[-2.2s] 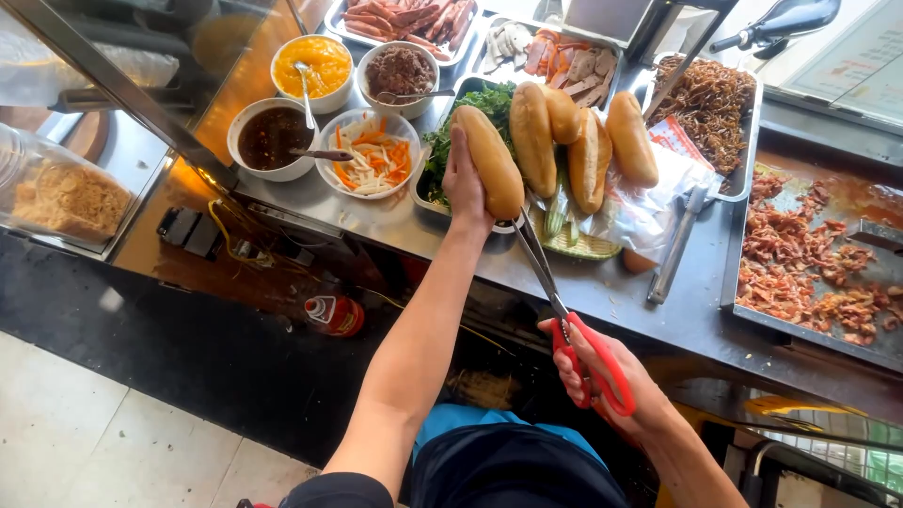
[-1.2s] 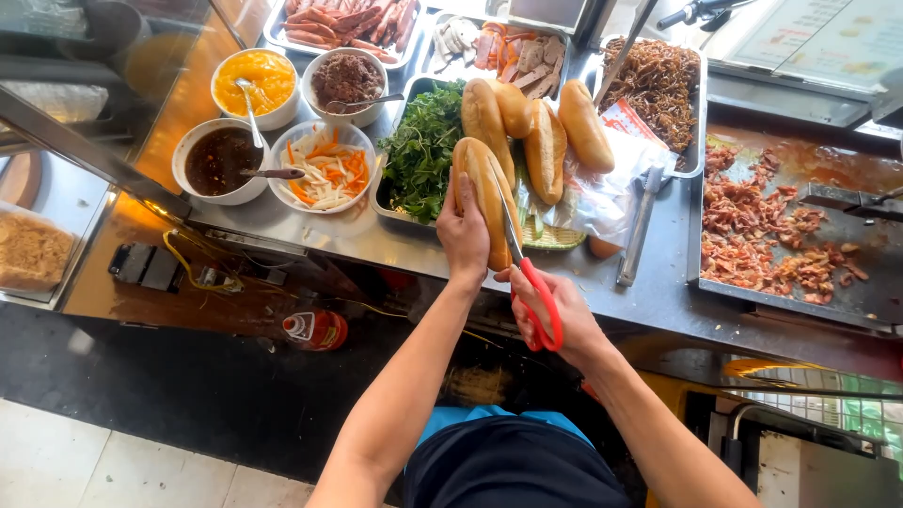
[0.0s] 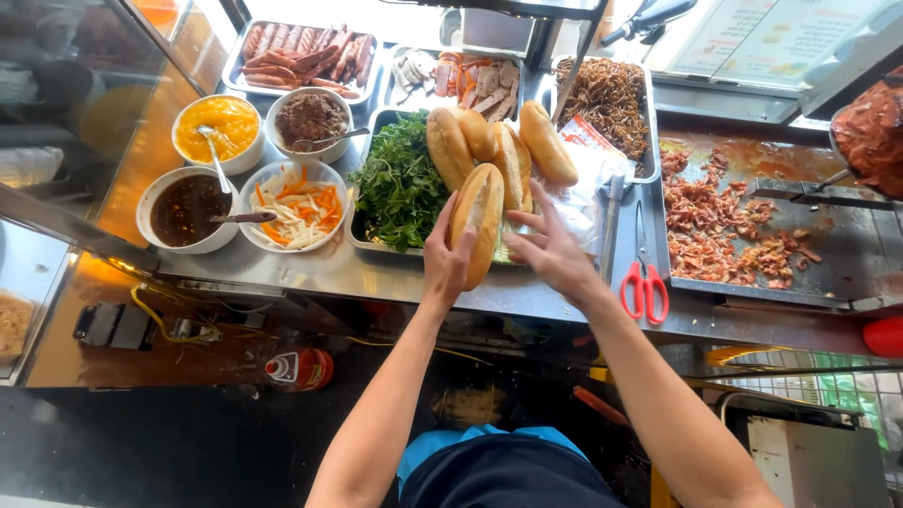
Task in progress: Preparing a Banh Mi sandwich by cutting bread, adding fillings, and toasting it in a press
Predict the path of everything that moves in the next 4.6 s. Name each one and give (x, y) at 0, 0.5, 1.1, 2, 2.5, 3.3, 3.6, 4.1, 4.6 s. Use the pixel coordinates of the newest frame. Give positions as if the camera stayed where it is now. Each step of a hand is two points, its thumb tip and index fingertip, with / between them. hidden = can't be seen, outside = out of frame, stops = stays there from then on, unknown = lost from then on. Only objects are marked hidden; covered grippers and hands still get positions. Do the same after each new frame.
baguette roll: (477, 223) (360, 240) (284, 193) (137, 195) (135, 202) (149, 192) (164, 162) (172, 151) (158, 153)
silver butter spoon: (216, 158) (216, 158) (216, 158) (216, 158) (206, 123) (216, 126) (175, 126) (173, 93) (200, 103)
left hand: (476, 225)/(457, 189) (313, 246)/(308, 215) (267, 232)/(233, 168) (187, 225)/(103, 197) (182, 230)/(108, 199) (192, 221)/(116, 191) (216, 200)/(125, 147) (219, 206)/(134, 140) (213, 206)/(117, 142)
right hand: (500, 236)/(529, 180) (400, 235)/(407, 168) (312, 202)/(287, 131) (220, 145)/(229, 143) (219, 130)/(212, 115) (239, 112)/(230, 117) (213, 133)/(204, 130) (212, 98)/(205, 99) (229, 113)/(220, 110)

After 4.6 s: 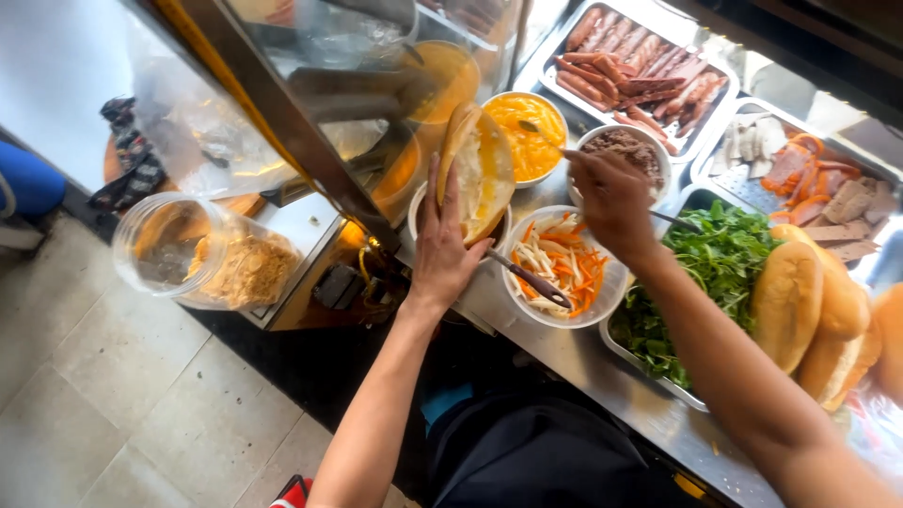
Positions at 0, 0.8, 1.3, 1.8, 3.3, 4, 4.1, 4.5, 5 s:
baguette roll: (477, 174) (515, 189) (531, 195) (527, 198) (558, 163) (559, 181) (562, 188) (590, 211) (900, 462)
silver butter spoon: (550, 141) (521, 145) (506, 147) stops
metal pâté spoon: (672, 220) (620, 183) (641, 209) (640, 204) (593, 262) (664, 170) (674, 143) (653, 203) (671, 237)
left hand: (492, 243)/(453, 156) (534, 250)/(486, 168) (547, 255)/(499, 173) (545, 258)/(496, 178) (554, 238)/(534, 133) (551, 261)/(533, 160) (551, 268)/(536, 166) (580, 290)/(561, 171) (839, 483)/(897, 410)
right hand: (571, 162)/(562, 153) (623, 188)/(616, 181) (652, 211)/(639, 217) (656, 210)/(644, 218) (614, 307)/(602, 301) (707, 167)/(687, 172) (719, 138)/(697, 145) (650, 210)/(660, 195) outside

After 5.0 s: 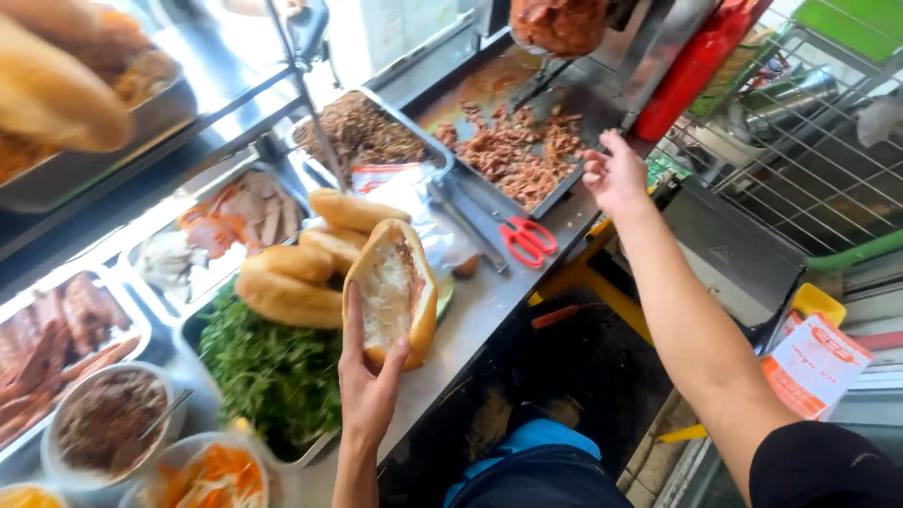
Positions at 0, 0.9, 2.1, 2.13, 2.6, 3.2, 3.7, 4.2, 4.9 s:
baguette roll: (391, 294) (518, 210) (549, 197) (547, 195) (427, 214) (328, 340) (240, 469) (252, 470) (241, 460)
red squeeze bottle: (681, 82) (643, 119) (648, 132) (653, 131) (662, 98) hidden hidden hidden hidden
metal tongs: (468, 229) (468, 229) (468, 229) (468, 229) (468, 229) (470, 214) (411, 272) (308, 328) (307, 349)
left hand: (404, 340)/(351, 285) (552, 242)/(489, 208) (586, 239)/(509, 198) (583, 234)/(508, 196) (455, 239)/(388, 225) (376, 342)/(285, 372) (304, 452)/outside (320, 455)/outside (314, 431)/outside
right hand: (610, 129)/(601, 137) (668, 112)/(644, 88) (680, 103)/(654, 129) (685, 104)/(655, 128) (652, 102)/(631, 138) (485, 237)/(488, 233) (450, 279)/(430, 256) (341, 324)/(328, 308) (345, 346)/(323, 315)

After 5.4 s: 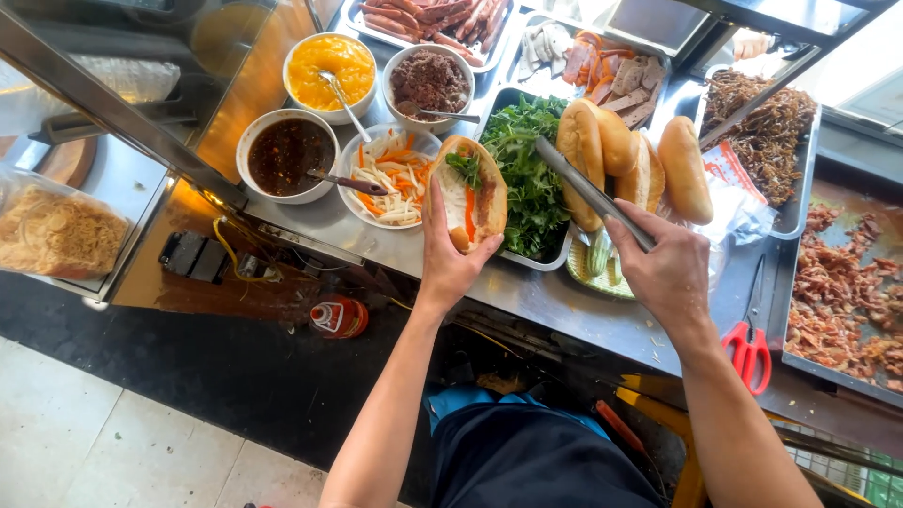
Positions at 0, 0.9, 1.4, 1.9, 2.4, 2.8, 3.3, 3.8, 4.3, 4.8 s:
baguette roll: (467, 193) (490, 166) (502, 173) (508, 181) (525, 190) (540, 190) (543, 162) (538, 117) (534, 91) (522, 82)
metal tongs: (594, 195) (558, 235) (567, 233) (693, 244) (670, 296) (731, 298) (657, 197) (672, 89) (676, 80) (645, 33)
green herb sprigs: (463, 168) (481, 142) (491, 147) (501, 158) (522, 165) (535, 166) (529, 137) (522, 94) (519, 66) (507, 57)
green herb sprigs: (525, 147) (495, 177) (514, 190) (518, 200) (535, 208) (548, 207) (547, 174) (546, 141) (546, 110) (534, 99)
cucumber strip: hidden hidden hidden (606, 242) (602, 244) (626, 193) (551, 165) (530, 127) (531, 103) (522, 94)
left hand: (501, 239)/(432, 171) (532, 210)/(445, 147) (543, 227)/(455, 156) (537, 227)/(466, 164) (544, 232)/(488, 168) (558, 240)/(502, 167) (576, 215)/(501, 138) (578, 157)/(495, 94) (558, 134)/(494, 67) (544, 126)/(486, 59)
right hand: (610, 223)/(617, 200) (577, 267)/(589, 238) (574, 258)/(591, 226) (695, 278)/(711, 256) (674, 329)/(687, 316) (745, 355)/(743, 329) (621, 256)/(635, 223) (650, 124)/(664, 117) (663, 119)/(682, 114) (657, 112)/(668, 105)

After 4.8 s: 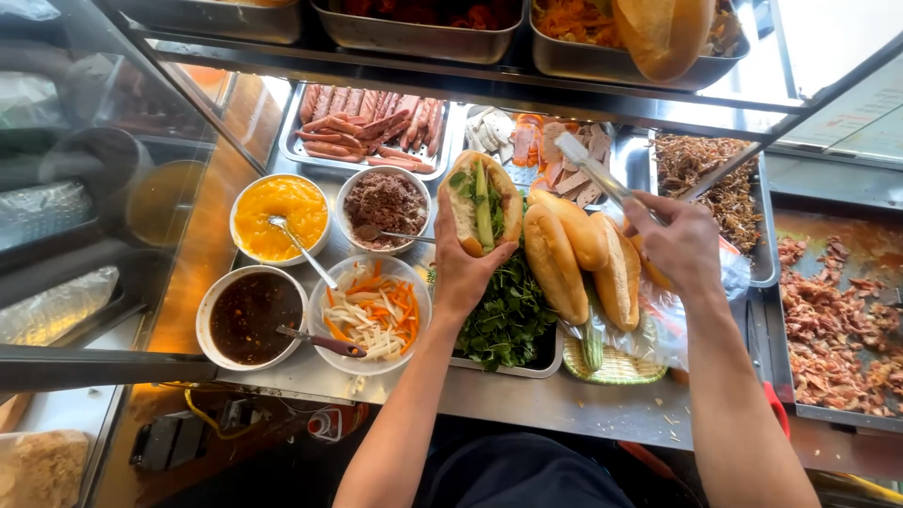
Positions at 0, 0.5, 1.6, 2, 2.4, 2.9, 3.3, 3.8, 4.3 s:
baguette roll: (483, 205) (468, 201) (576, 228) (746, 325) (818, 355) (801, 347) (795, 349) (839, 346) (846, 342)
metal tongs: (600, 175) (561, 160) (793, 334) (819, 371) (879, 409) (877, 429) outside outside outside
green herb sprigs: (463, 183) (443, 179) (567, 196) (745, 292) (815, 326) (802, 320) (797, 320) (826, 311) (830, 311)
green herb sprigs: (498, 219) (485, 212) (592, 248) (760, 344) (832, 371) (814, 365) (807, 368) (843, 375) hidden
beige pork roll slice: (564, 148) (467, 174) (597, 199) (775, 302) (845, 337) (829, 333) (823, 336) (850, 334) (884, 331)
orange-edged ham slice: hidden (526, 143) (573, 246) (737, 335) (810, 366) (794, 358) (787, 358) (827, 359) hidden
portion of grilled meat shreds: hidden hidden hidden hidden hidden (881, 380) (898, 371) outside (836, 344)
left hand: (514, 245)/(441, 186) (508, 241)/(424, 186) (598, 290)/(535, 193) (749, 363)/(711, 282) (836, 405)/(783, 313) (809, 400)/(766, 304) (799, 401)/(769, 305) (845, 407)/(801, 296) (854, 408)/(802, 294)
right hand: (622, 211)/(630, 198) (565, 182)/(580, 164) (778, 381)/(817, 361) (812, 397)/(834, 384) (882, 442)/(893, 427) (881, 463)/(897, 449) outside outside outside

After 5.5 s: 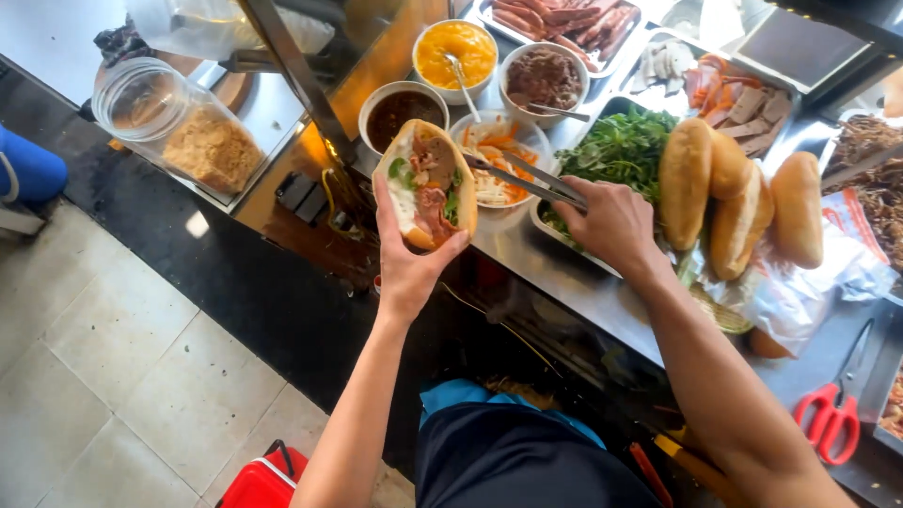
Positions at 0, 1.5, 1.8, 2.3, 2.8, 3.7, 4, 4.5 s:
baguette roll: (426, 185) (439, 130) (430, 127) (406, 144) (424, 135) (367, 157) (353, 170) (355, 170)
brown-handled sauce ladle: (476, 162) (476, 162) (476, 162) (476, 162) (476, 162) (476, 162) (446, 139) (454, 99)
metal tongs: (525, 176) (493, 147) (490, 169) (520, 167) (479, 154) (491, 165) (534, 195) (534, 195)
green herb sprigs: (401, 172) (417, 110) (409, 109) (385, 129) (405, 118) (345, 145) (331, 159) (334, 158)
green herb sprigs: (451, 202) (459, 146) (447, 150) (427, 157) (413, 161) (388, 168) (372, 179) (375, 178)
portion of grilled meat shreds: (432, 190) (451, 153) (444, 163) (414, 178) (441, 172) (381, 189) (366, 200) (371, 201)
bunch of pickled daikon strips: (487, 183) (430, 105) (434, 124) (412, 144) (426, 135) (374, 157) (360, 170) (363, 169)
left hand: (467, 236)/(378, 171) (470, 171)/(398, 111) (465, 165)/(392, 112) (438, 186)/(370, 127) (415, 161)/(389, 116) (354, 196)/(325, 147) (338, 208)/(312, 161) (341, 207)/(318, 160)
right hand: (556, 205)/(560, 182) (520, 183)/(535, 161) (518, 208)/(533, 179) (540, 194)/(549, 174) (512, 192)/(521, 163) (514, 202)/(527, 168) (455, 133)/(468, 130) (486, 92)/(488, 88)

